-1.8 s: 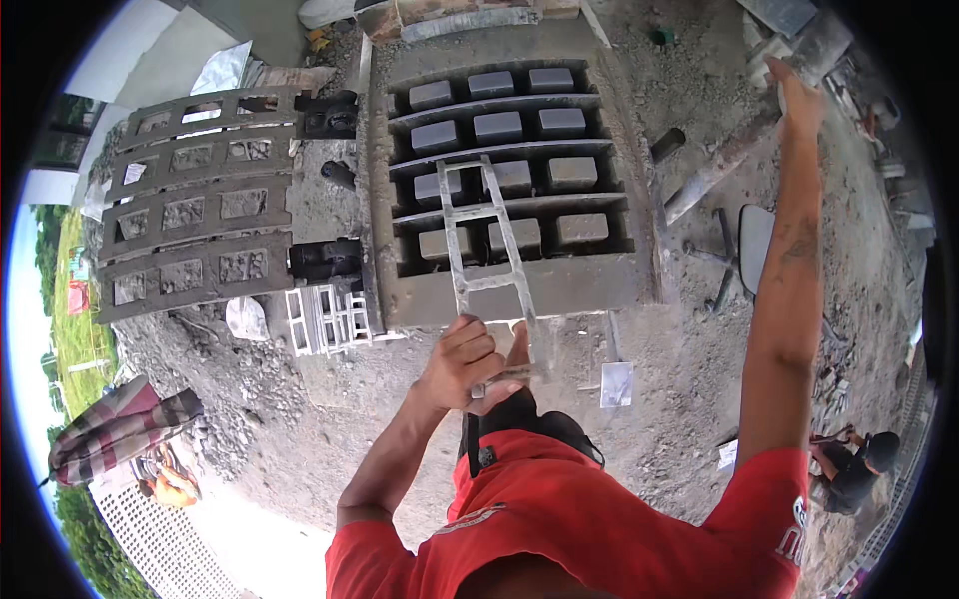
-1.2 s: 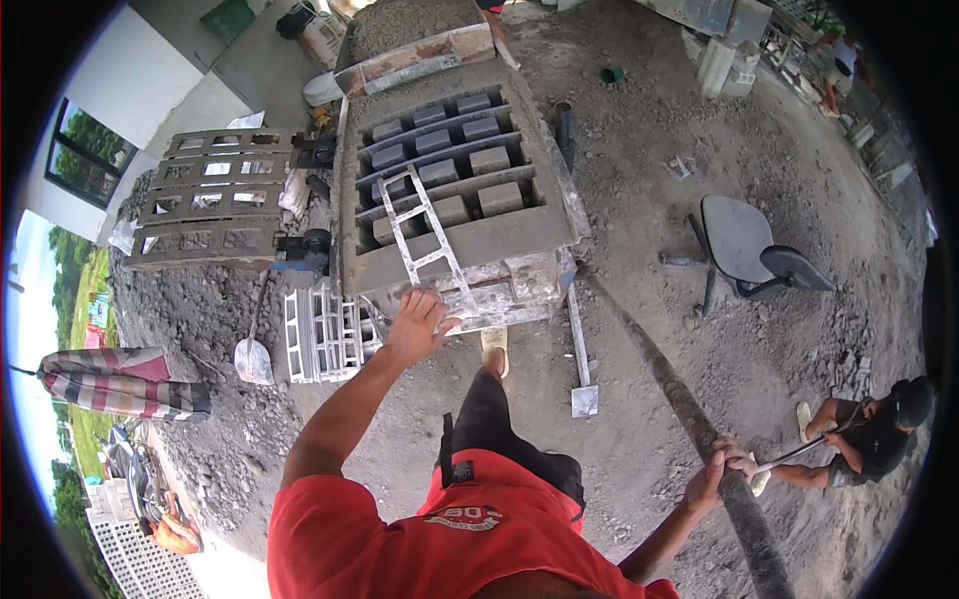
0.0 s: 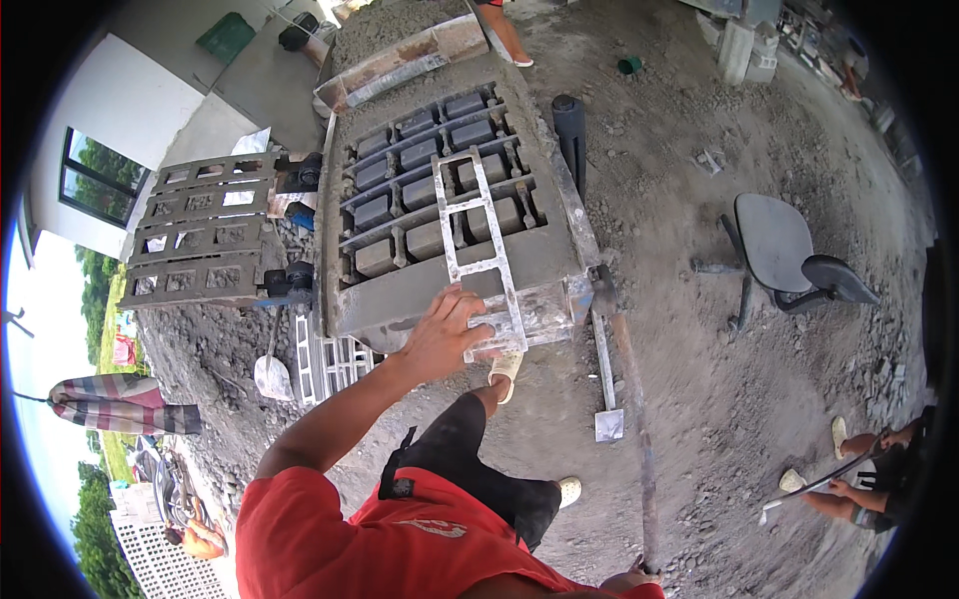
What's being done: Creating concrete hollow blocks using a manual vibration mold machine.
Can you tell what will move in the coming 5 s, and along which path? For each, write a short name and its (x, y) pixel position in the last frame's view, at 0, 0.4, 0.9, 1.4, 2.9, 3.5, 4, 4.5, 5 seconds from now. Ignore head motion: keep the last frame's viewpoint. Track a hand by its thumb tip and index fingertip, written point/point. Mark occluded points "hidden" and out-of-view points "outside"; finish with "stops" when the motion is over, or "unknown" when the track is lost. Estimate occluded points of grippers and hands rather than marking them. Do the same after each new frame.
white ladder-shaped block pallet: (475, 244) (467, 235) (467, 235) (467, 235) (430, 188) (255, 149) (276, 163) (283, 150) (333, 145)
long rusty metal lever: (641, 427) (636, 426) (639, 420) (642, 428) outside outside outside (556, 32) (559, 29)
left hand: (480, 353)/(484, 331) (322, 194)/(330, 175) (335, 200)/(343, 184) (318, 193)/(313, 181) (391, 240)/(384, 225) (156, 181)/(171, 198) (168, 174)/(176, 192) (189, 142)/(194, 160) (302, 131)/(308, 148)
right hand: (661, 555)/(661, 555) (656, 550)/(655, 551) (645, 548)/(644, 550) (649, 551)/(648, 554) (436, 164)/(433, 217) outside/(151, 49) (497, 92)/(467, 148) (653, 30)/(683, 62) outside

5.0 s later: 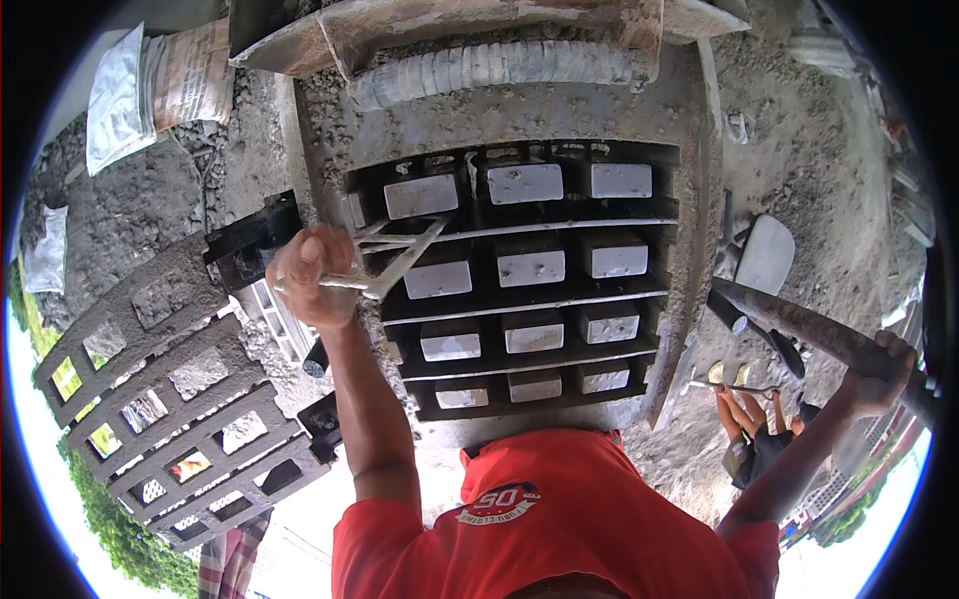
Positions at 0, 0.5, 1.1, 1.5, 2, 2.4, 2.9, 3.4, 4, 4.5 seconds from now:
white ladder-shaped block pallet: (375, 259) (366, 266) (316, 416) (396, 372) (478, 311) (480, 317) (503, 328) (498, 306) (485, 329) (494, 292)
left hand: (293, 261)/(321, 284) (274, 272)/(297, 294) (138, 561)/(176, 547) (261, 436)/(320, 447) (438, 325)/(455, 347) (431, 346)/(453, 351) (485, 337)/(489, 357) (472, 327)/(483, 360) (462, 348)/(475, 370) (470, 300)/(475, 331)
right hand: (904, 366)/(895, 357) (902, 371)/(898, 352) (906, 342)/(904, 322) (904, 328)/(906, 307) (903, 331)/(906, 307) (899, 332)/(905, 307) (897, 331)/(901, 309) (900, 331)/(905, 309) (900, 327)/(903, 306) (894, 321)/(897, 304)

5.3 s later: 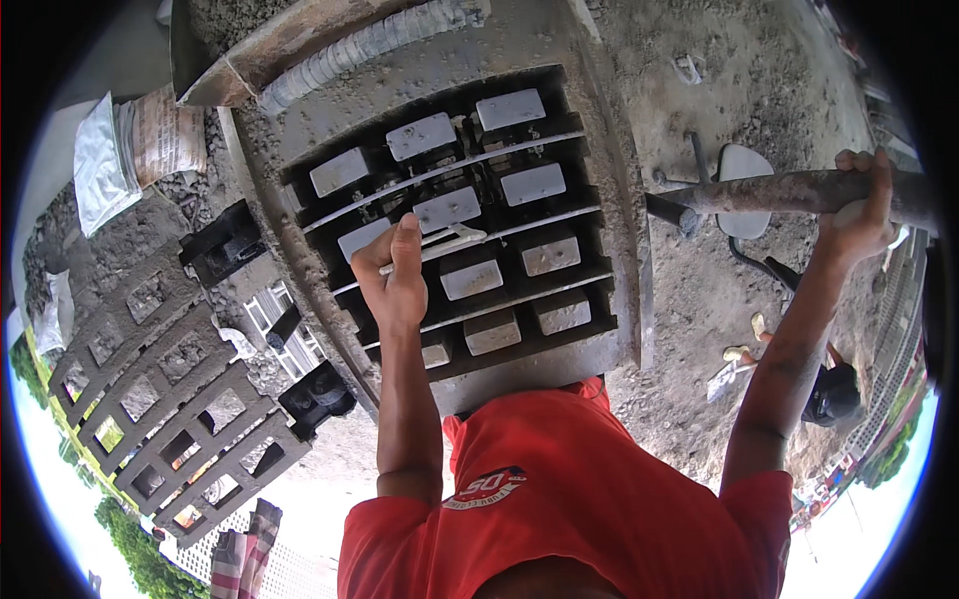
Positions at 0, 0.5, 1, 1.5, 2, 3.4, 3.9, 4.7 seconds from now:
white ladder-shaped block pallet: (442, 243) (532, 234) (393, 266) (340, 295) (302, 358) hidden hidden hidden
long rusty metal lever: (779, 192) (781, 199) (793, 198) (789, 195) (811, 208) (808, 221) stops
left hand: (407, 220)/(412, 264) (567, 223)/(551, 260) (371, 246)/(385, 284) (298, 274)/(308, 283) (149, 405)/(239, 379) (377, 431)/(374, 425) (330, 337)/(317, 339) (340, 328)/(327, 327)
right hand: (868, 167)/(865, 149) (877, 179)/(877, 163) (887, 171)/(876, 156) (879, 156)/(871, 141) (875, 136)/(877, 132) (706, 207)/(731, 182) (640, 402)/(651, 401) (605, 370)/(613, 363)

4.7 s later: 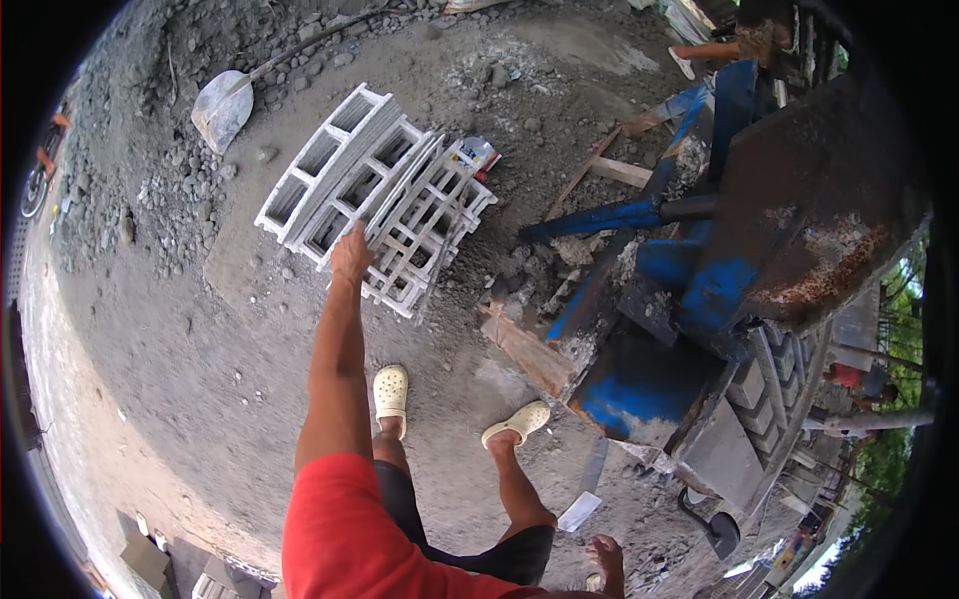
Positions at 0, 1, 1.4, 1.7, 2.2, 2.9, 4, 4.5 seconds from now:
bunch of white block pallets: (360, 190) (366, 181) (367, 185) (369, 176) (387, 373) outside (841, 327) (800, 392)
left hand: (369, 249)/(359, 230) (346, 226)/(329, 209) (340, 240)/(338, 240) (341, 234)/(335, 239) (334, 407)/(324, 424) outside (792, 290)/(795, 285) (724, 378)/(735, 375)
right hand: (592, 538)/(594, 536) (577, 525)/(581, 520) (577, 524)/(581, 518) (581, 529)/(585, 523) (571, 520)/(574, 504) (673, 571)/(695, 549) (804, 378)/(801, 380) (748, 451)/(752, 439)

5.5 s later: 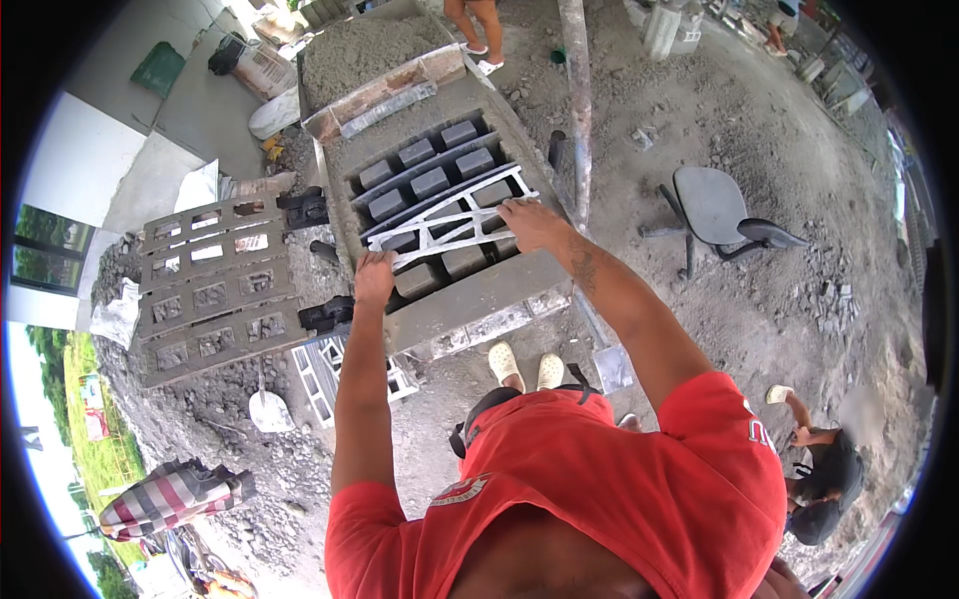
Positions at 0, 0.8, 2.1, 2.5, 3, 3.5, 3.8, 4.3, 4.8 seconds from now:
left hand: (387, 262)/(392, 252) (388, 250)/(392, 242) (512, 480)/(507, 477) (557, 551)/(558, 546) (563, 564)/(563, 555) (551, 547)/(548, 542) (541, 535)/(535, 533) (543, 481)/(540, 479) (518, 439)/(512, 437)
right hand: (521, 228)/(501, 204) (522, 211)/(509, 199) (636, 482)/(639, 474) (588, 492)/(587, 476) (582, 520)/(585, 515) (572, 477)/(575, 472) (590, 449)/(585, 442) (643, 399)/(643, 390) (635, 432)/(636, 427)

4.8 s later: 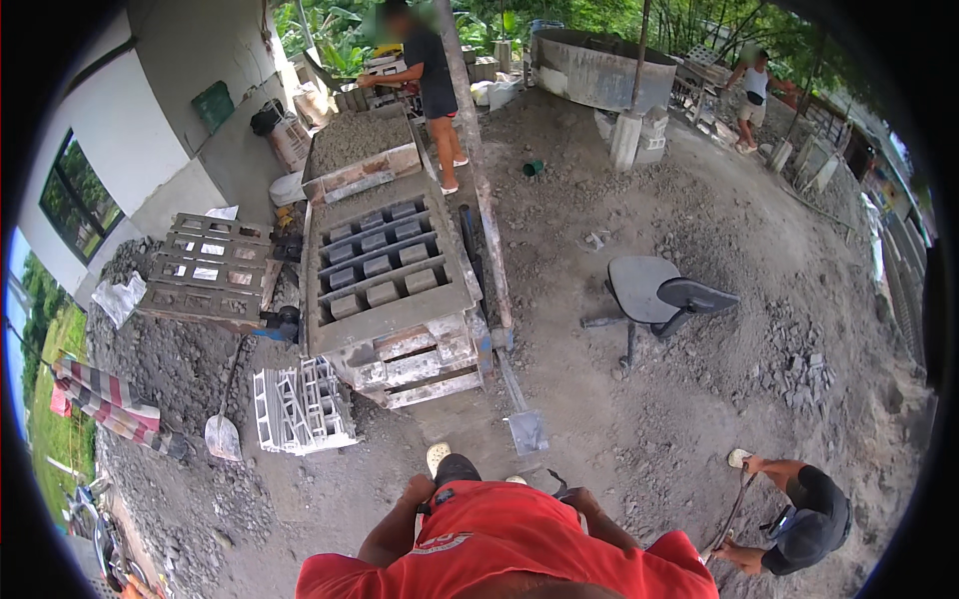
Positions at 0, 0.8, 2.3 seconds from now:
left hand: (433, 485)/(428, 485) (383, 349)/(385, 343) (298, 366)/(302, 376)
right hand: (558, 498)/(562, 495) (499, 382)/(504, 377) (468, 282)/(482, 301)

